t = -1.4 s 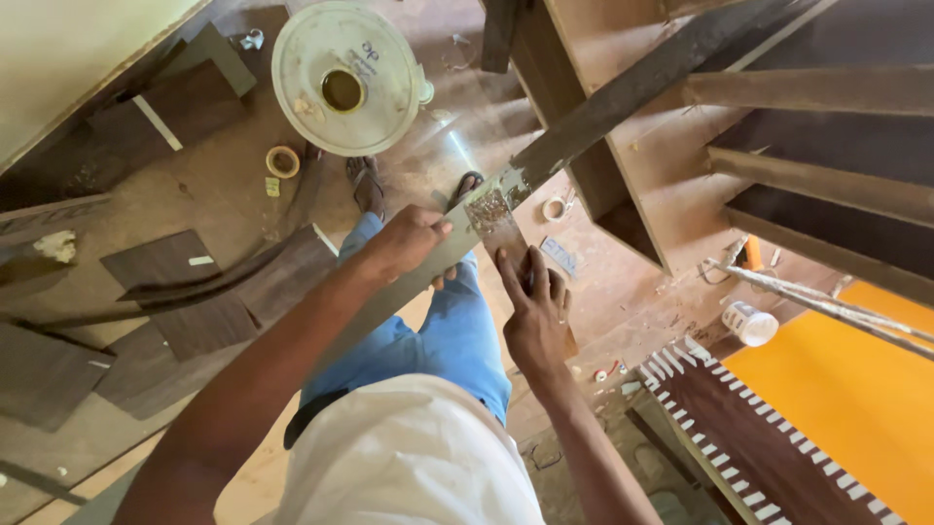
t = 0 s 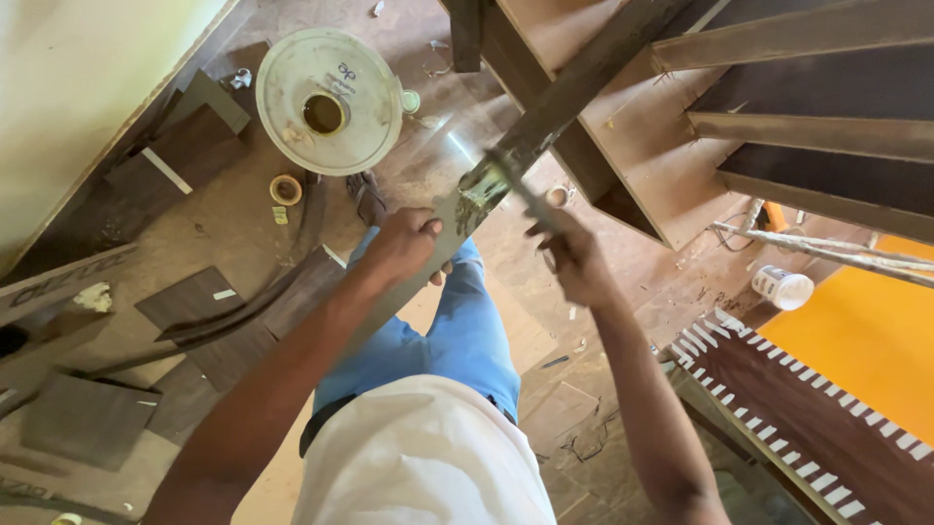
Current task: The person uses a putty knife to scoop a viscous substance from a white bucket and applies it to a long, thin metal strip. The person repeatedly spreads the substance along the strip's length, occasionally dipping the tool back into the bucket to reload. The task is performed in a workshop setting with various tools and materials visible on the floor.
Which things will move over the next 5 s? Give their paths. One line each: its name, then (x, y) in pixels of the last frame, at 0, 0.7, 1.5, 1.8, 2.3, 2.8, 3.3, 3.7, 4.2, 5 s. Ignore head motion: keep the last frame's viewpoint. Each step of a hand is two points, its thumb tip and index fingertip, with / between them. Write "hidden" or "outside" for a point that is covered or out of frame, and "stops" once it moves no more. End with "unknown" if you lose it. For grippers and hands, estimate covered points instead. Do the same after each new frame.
long thin grey laminate strip: (450, 233) (455, 232) (454, 225) (454, 223) (453, 220) (452, 231) (438, 232) (485, 180) (458, 187) (356, 262)
short flat grey glue spreader: (528, 198) (520, 189) (564, 191) (563, 165) (579, 131) (498, 225) (505, 230) (569, 148) (562, 144) (602, 173)
left hand: (439, 225)/(446, 242) (443, 221)/(454, 240) (442, 221)/(451, 241) (442, 218)/(453, 234) (443, 215)/(456, 232) (445, 223)/(457, 237) (408, 257)/(414, 250) (475, 176)/(480, 172) (433, 208)/(421, 210) (285, 328)/(278, 319)
right hand: (554, 241)/(531, 201) (555, 228)/(522, 186) (569, 205)/(546, 164) (581, 192)/(554, 156) (603, 162)/(584, 119) (531, 258)/(493, 216) (530, 260)/(500, 220) (589, 194)/(572, 144) (580, 178)/(563, 134) (598, 191)/(590, 173)

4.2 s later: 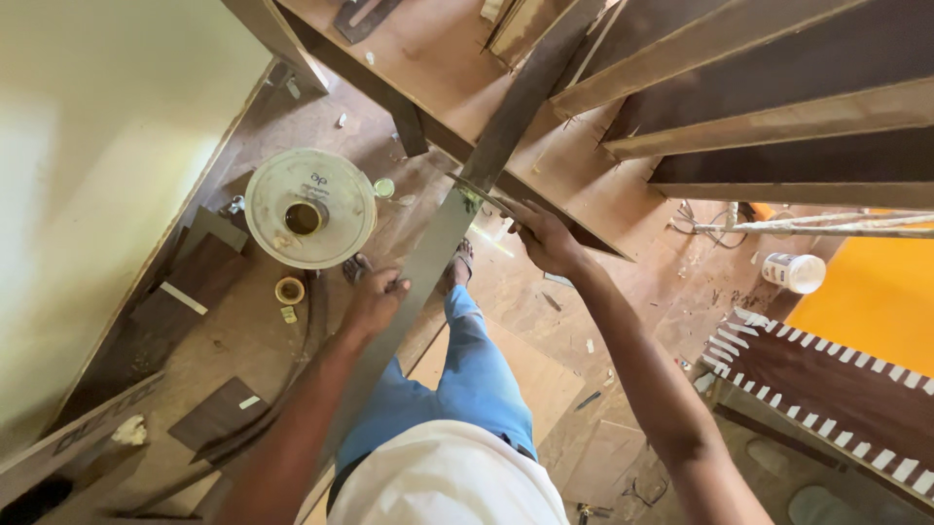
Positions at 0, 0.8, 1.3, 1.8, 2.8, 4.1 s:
long thin grey laminate strip: (426, 262) (353, 351) (322, 380) (322, 385) (319, 468) (375, 412)
short flat grey glue spreader: (499, 206) (540, 221) (533, 197) (530, 187) (661, 265) (721, 338)
left hand: (407, 286)/(399, 290) (297, 427)/(291, 420) (254, 452)/(252, 451) (257, 456)/(256, 454) (260, 507)/(259, 505) (329, 492)/(336, 471)
right hand: (524, 229)/(496, 198) (542, 236)/(530, 223) (535, 210)/(533, 196) (534, 206)/(534, 186) (662, 289)/(664, 270) (718, 361)/(725, 338)

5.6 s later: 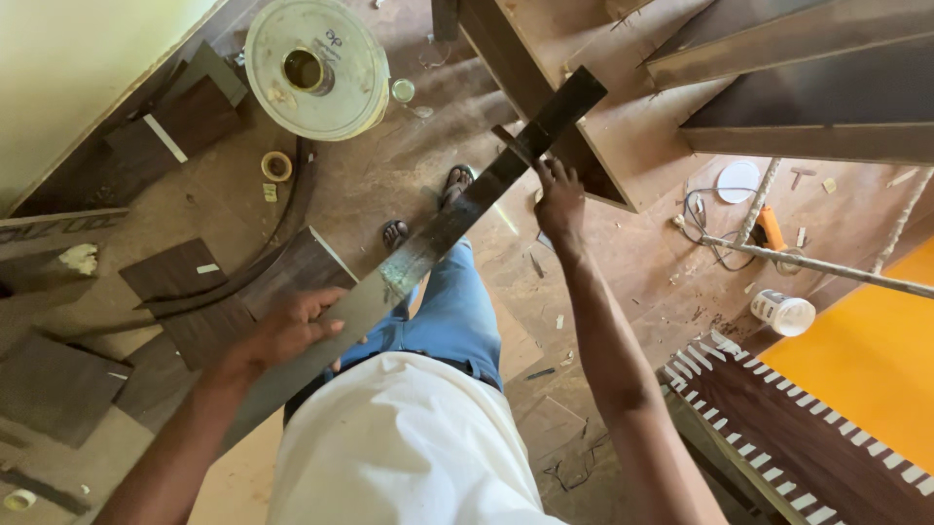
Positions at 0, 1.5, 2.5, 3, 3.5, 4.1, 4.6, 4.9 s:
long thin grey laminate strip: (372, 299) (380, 292) (393, 297) (390, 297) (388, 288) (400, 278) stops
short flat grey glue spreader: (533, 162) (562, 133) (496, 208) (487, 238) (492, 278) (553, 181) (485, 265) (569, 230)
left hand: (344, 330)/(364, 319) (357, 323)/(377, 313) (369, 321)/(396, 309) (368, 322)/(394, 309) (376, 310)/(389, 304) (389, 290)/(398, 301) stops
right hand: (551, 195)/(538, 160) (573, 157)/(555, 115) (504, 207)/(488, 191) (508, 249)/(484, 229) (498, 291)/(480, 273) (550, 192)/(552, 182) (487, 273)/(481, 268) (567, 241)/(561, 239)

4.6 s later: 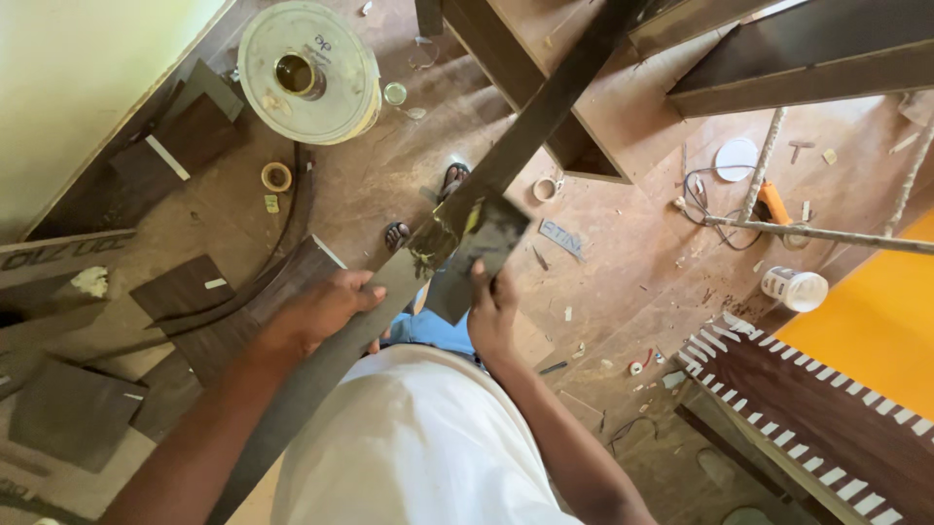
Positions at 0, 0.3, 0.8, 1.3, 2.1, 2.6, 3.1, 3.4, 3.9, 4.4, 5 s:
long thin grey laminate strip: (394, 280) (396, 279) (400, 278) (400, 275) (399, 275) (403, 269) (401, 268) (404, 265) (410, 267) (458, 224) (487, 200)
short flat grey glue spreader: (476, 258) (558, 216) (540, 173) (551, 214) (544, 204) (493, 207) (490, 205) (497, 204) (514, 211) (575, 258) (610, 213)
left hand: (384, 294)/(393, 307) (386, 291)/(392, 305) (390, 290)/(398, 304) (389, 285)/(397, 302) (389, 283)/(396, 300) (393, 278)/(402, 288) (392, 276)/(400, 287) (395, 274)/(404, 285) (403, 277)/(412, 285) (448, 238)/(455, 244) (520, 163)/(522, 173)
right hand: (478, 266)/(472, 262) (556, 228)/(550, 226) (540, 175)/(542, 175) (544, 223)/(545, 220) (550, 202)/(560, 169) (499, 202)/(499, 199) (494, 207)/(491, 197) (506, 201)/(499, 184) (521, 211)/(513, 201) (587, 253)/(576, 238) (615, 227)/(636, 180)

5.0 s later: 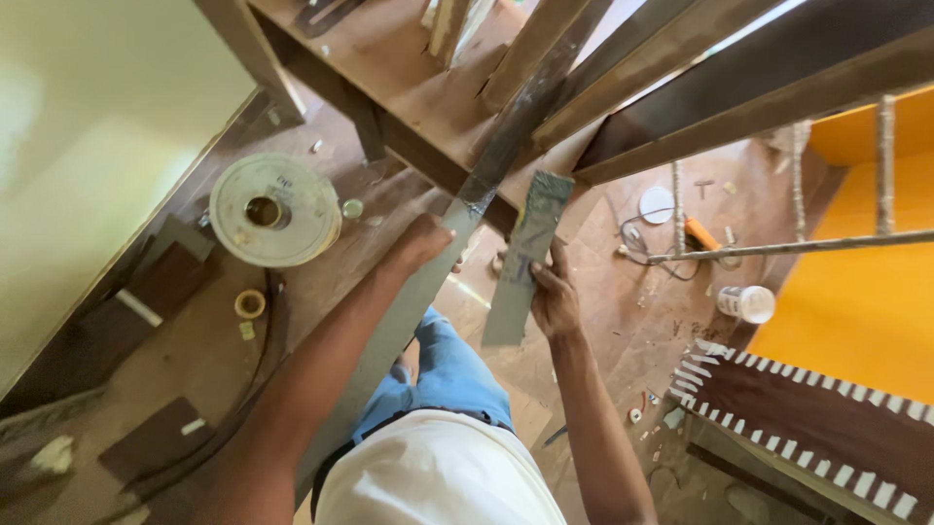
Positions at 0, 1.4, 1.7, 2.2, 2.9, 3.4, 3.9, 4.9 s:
long thin grey laminate strip: (432, 271) (412, 262) (404, 262) (394, 268) stops
short flat grey glue spreader: (527, 257) (461, 220) (457, 236) (441, 257) (449, 245) (469, 286) (485, 239) (503, 284)
left hand: (452, 235)/(457, 243) (397, 282)/(393, 282) (393, 271)/(389, 271) (389, 271)/(393, 278) (388, 280)/(390, 288) (381, 280)/(383, 290) (384, 284)/(386, 293) (385, 289)/(387, 298)
right hand: (533, 267)/(540, 227) (473, 253)/(461, 214) (465, 264)/(447, 224) (476, 290)/(439, 254) (457, 249)/(451, 230) (485, 293)/(467, 267) (497, 233)/(487, 217) (511, 274)/(508, 276)

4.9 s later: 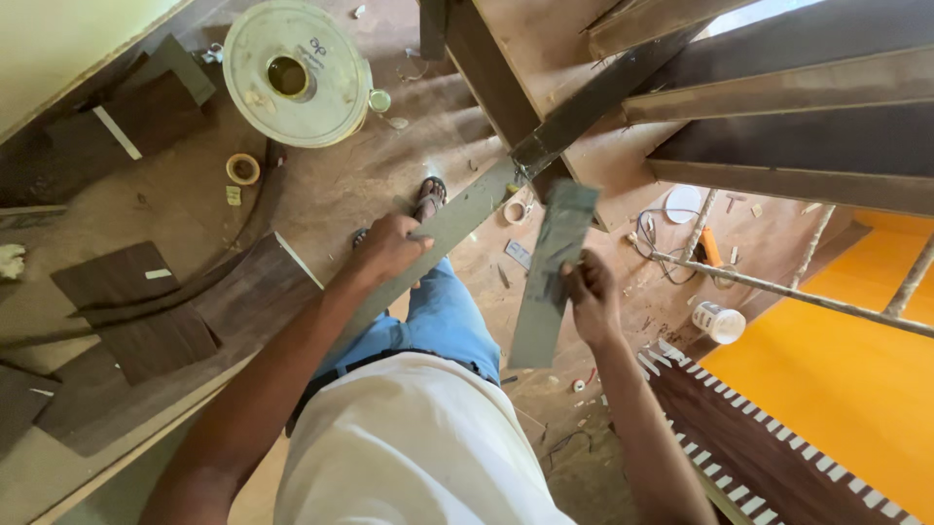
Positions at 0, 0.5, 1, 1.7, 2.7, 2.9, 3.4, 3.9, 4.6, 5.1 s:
short flat grey glue spreader: (552, 274) (532, 233) (545, 203) (543, 195) (525, 191) (502, 209) (541, 180) (506, 223) (549, 163) (496, 249)
left hand: (428, 243)/(426, 251) (437, 242)/(434, 243) (441, 243)/(435, 242) (438, 244)/(442, 247) (443, 252)/(441, 252) (445, 251)/(443, 255) (440, 249)/(440, 251) (438, 249)/(441, 251) (431, 257)/(432, 260) (438, 251)/(437, 256)
right hand: (565, 268)/(558, 268) (540, 235)/(531, 201) (552, 212)/(545, 176) (553, 202)/(540, 170) (528, 205)/(504, 163) (509, 224)/(487, 187) (543, 200)/(530, 150) (519, 234)/(494, 198) (547, 176)/(544, 147) (502, 271)/(485, 230)

